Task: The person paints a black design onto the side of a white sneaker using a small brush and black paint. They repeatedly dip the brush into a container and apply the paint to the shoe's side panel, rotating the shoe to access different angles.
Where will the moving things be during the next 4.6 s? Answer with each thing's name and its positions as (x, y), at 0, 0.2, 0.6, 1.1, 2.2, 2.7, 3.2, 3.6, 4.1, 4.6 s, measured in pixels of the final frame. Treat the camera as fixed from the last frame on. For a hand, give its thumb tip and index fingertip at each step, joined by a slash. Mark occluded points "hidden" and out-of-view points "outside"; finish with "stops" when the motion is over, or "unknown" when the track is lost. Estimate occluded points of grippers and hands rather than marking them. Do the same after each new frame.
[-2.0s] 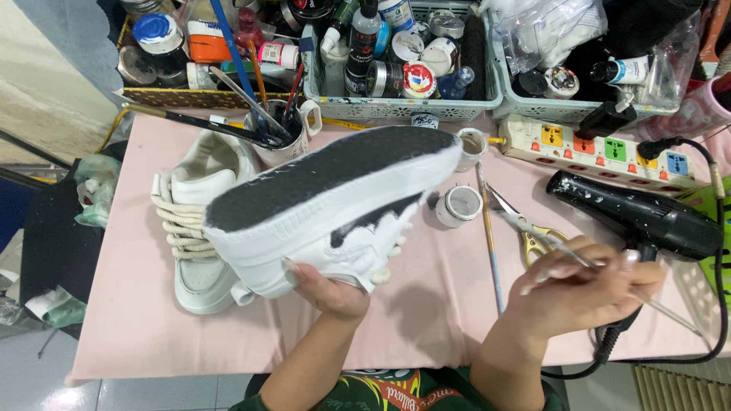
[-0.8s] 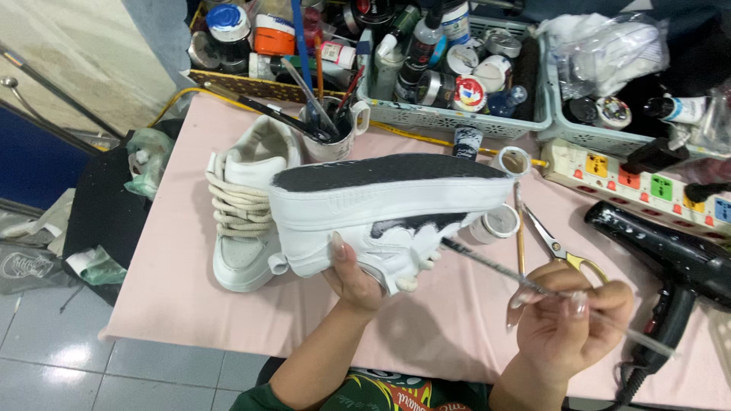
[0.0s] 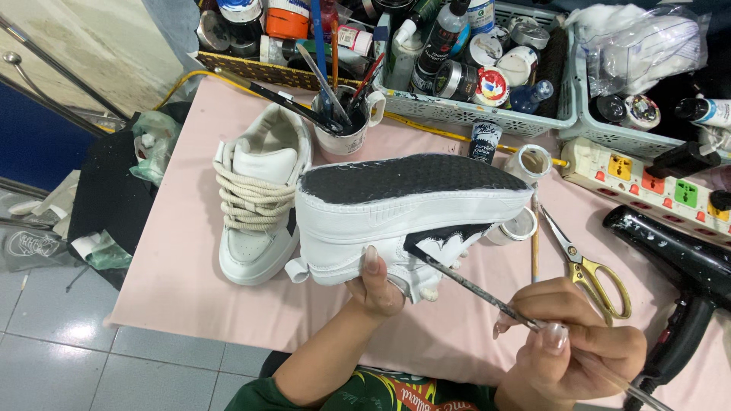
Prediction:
thin paintbrush with clear handle: (537, 328) (539, 328) (579, 325) (580, 261) (573, 250) stops
left hand: (377, 256)/(373, 208) (376, 255)/(372, 209) (376, 250)/(375, 206) (387, 241)/(397, 217) (390, 244)/(407, 226) stops
right hand: (554, 316)/(580, 325) (558, 317)/(582, 325) (611, 321)/(629, 326) (629, 243)/(654, 249) (576, 221)/(595, 231) (589, 228)/(606, 234) (576, 225)/(594, 237) (577, 228)/(597, 237) (586, 222)/(604, 231) (578, 224)/(597, 234)

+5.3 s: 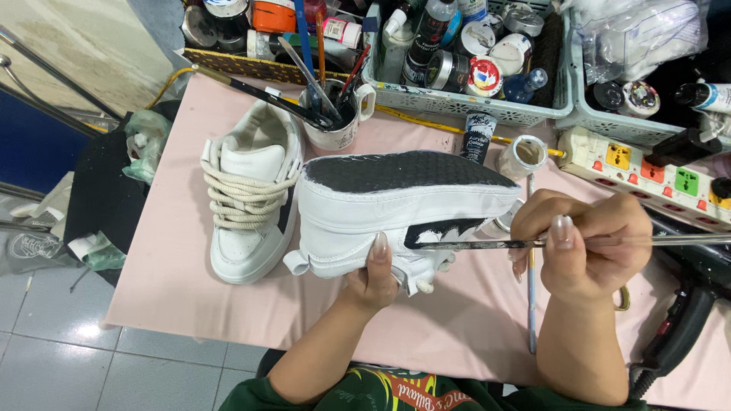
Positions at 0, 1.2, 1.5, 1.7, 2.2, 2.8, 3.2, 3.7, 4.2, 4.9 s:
thin paintbrush with clear handle: (567, 242) (570, 243) (568, 245) (568, 245) (575, 245) (574, 269) (576, 270) (582, 264) (573, 281) (572, 290)
left hand: (383, 242)/(402, 218) (383, 245)/(398, 217) (382, 244)/(396, 218) (381, 244)/(396, 216) (378, 245)/(392, 218) (375, 243)/(386, 208) stops
right hand: (565, 219)/(582, 228) (575, 217)/(591, 228) (566, 218)/(582, 231) (567, 220)/(584, 231) (578, 218)/(597, 229) (571, 237)/(587, 248) (573, 239)/(587, 251) (587, 232)/(603, 247) (576, 249)/(593, 264) (558, 254)/(582, 266)

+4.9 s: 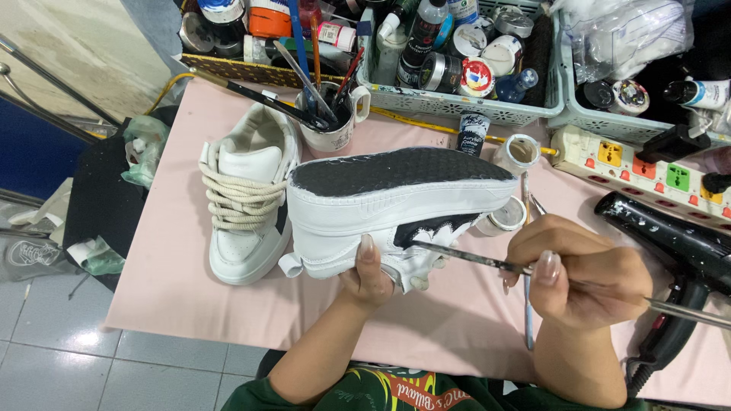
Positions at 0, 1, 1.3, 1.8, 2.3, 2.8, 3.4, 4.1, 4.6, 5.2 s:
thin paintbrush with clear handle: (562, 280) (568, 277) (569, 283) (565, 293) (567, 290) (576, 285) stops
left hand: (374, 242)/(380, 207) (372, 243)/(379, 209) (372, 242)/(379, 208) (374, 242)/(380, 205) (373, 241)/(381, 205) (372, 242)/(379, 205) (373, 242)/(377, 204) (372, 241)/(377, 202) (371, 239)/(373, 202) (362, 231)/(354, 195)
right hand: (548, 246)/(571, 257) (564, 254)/(598, 255) (552, 260)/(585, 260) (537, 264)/(572, 267) (537, 261)/(572, 261) (550, 249)/(578, 259) (546, 252)/(578, 259) (552, 248)/(580, 258) (538, 246)/(568, 256) (538, 246)/(568, 255)

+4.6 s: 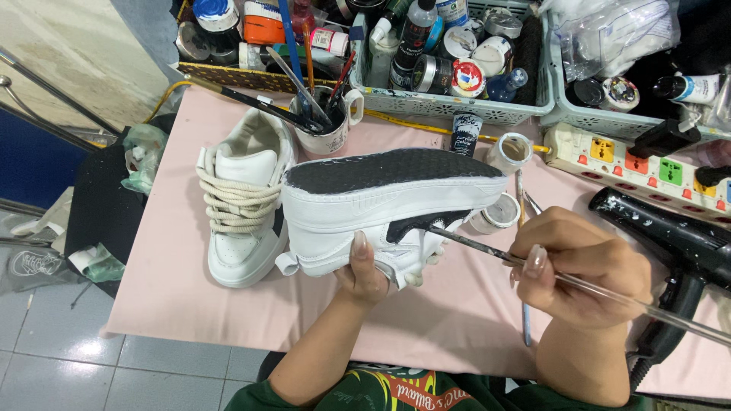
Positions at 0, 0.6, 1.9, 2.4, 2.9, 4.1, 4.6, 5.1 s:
white sneaker with black side panel: (384, 212) (381, 210) (376, 194) (375, 211) (356, 225) (388, 254) stops
thin paintbrush with clear handle: (571, 281) (569, 281) hidden hidden hidden outside (595, 284) (646, 231)
cut-open tube of black paint: (465, 137) (465, 137) (465, 137) (465, 137) (465, 137) (491, 183) (480, 184) (473, 176)
left hand: (367, 240)/(369, 204) (358, 233)/(350, 198) (342, 185)/(344, 167) (403, 171)/(380, 172) (427, 145)/(395, 141) (469, 193)/(498, 145) (454, 189)/(476, 147) (438, 188)/(464, 144)
right hand: (529, 243)/(558, 253) (529, 243)/(559, 251) outside unknown

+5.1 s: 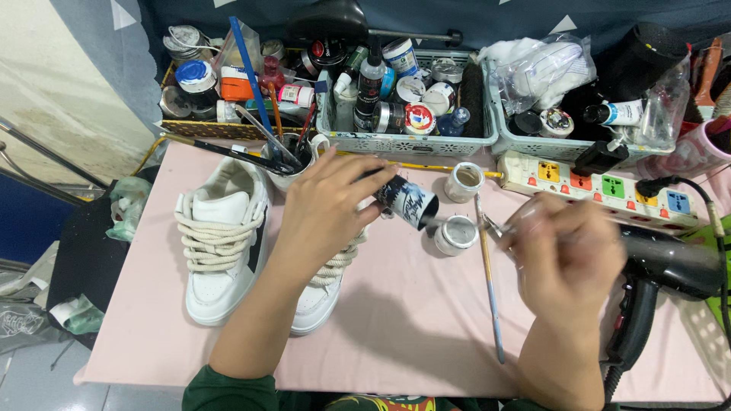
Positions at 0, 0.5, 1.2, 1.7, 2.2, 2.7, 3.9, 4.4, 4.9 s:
white sneaker with black side panel: (326, 268) (326, 268) (326, 268) (326, 268) (326, 268) (326, 268) (322, 263) (357, 201) (363, 163)
thin paintbrush with clear handle: (539, 231) (579, 195) (542, 258) (549, 230) (659, 194) (675, 207) (630, 205) (632, 199) (592, 257)
cut-open tube of black paint: (402, 198) (396, 191) (393, 200) (397, 199) (422, 182) (419, 196) (419, 196) hidden hidden
left hand: (378, 211)/(392, 171) (378, 214)/(387, 165) (370, 218)/(388, 176) (375, 219)/(391, 176) (422, 214)/(404, 199) (427, 180)/(404, 169) (357, 203)/(345, 203) (343, 169)/(349, 145) (357, 204)/(366, 177)
right hand: (525, 215)/(539, 234) (576, 172)/(577, 200) (487, 240)/(510, 242) (542, 208)/(553, 227) (726, 180)/(712, 207) outside (696, 198)/(681, 217) (694, 225)/(676, 227) (644, 259)/(654, 245)

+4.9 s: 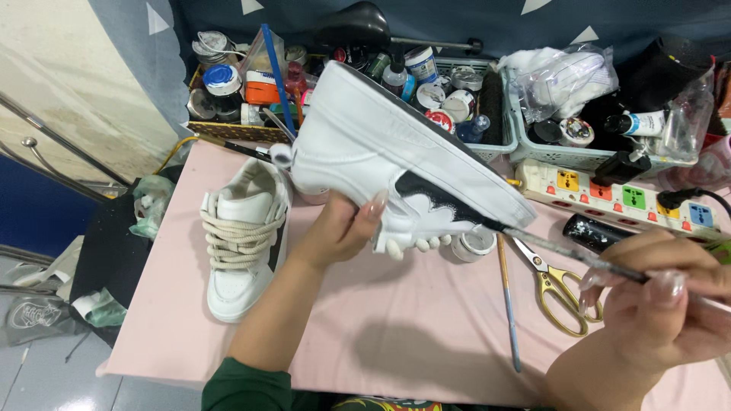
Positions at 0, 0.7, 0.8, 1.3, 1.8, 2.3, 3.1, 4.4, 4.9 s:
white sneaker with black side panel: (394, 166) (389, 169) (390, 170) (381, 171) (374, 173) (370, 175) (386, 170) stops
thin paintbrush with clear handle: (611, 267) (576, 279) (577, 279) (571, 288) (568, 292) (571, 293) (596, 245) (581, 262) (582, 263)
left hand: (374, 209)/(383, 183) (388, 243)/(395, 229) (387, 243)/(396, 230) (385, 240)/(395, 225) (384, 235)/(391, 226) (385, 232)/(390, 225) (376, 215)/(386, 197) (381, 219)/(390, 220) (382, 218)/(392, 213)
right hand: (665, 270)/(676, 257) (599, 269)/(629, 275) (595, 269)/(627, 276) (579, 275)/(625, 284) (573, 280)/(614, 286) (572, 277)/(615, 286) (608, 217)/(612, 239) (580, 228)/(599, 250) (583, 231)/(599, 252)

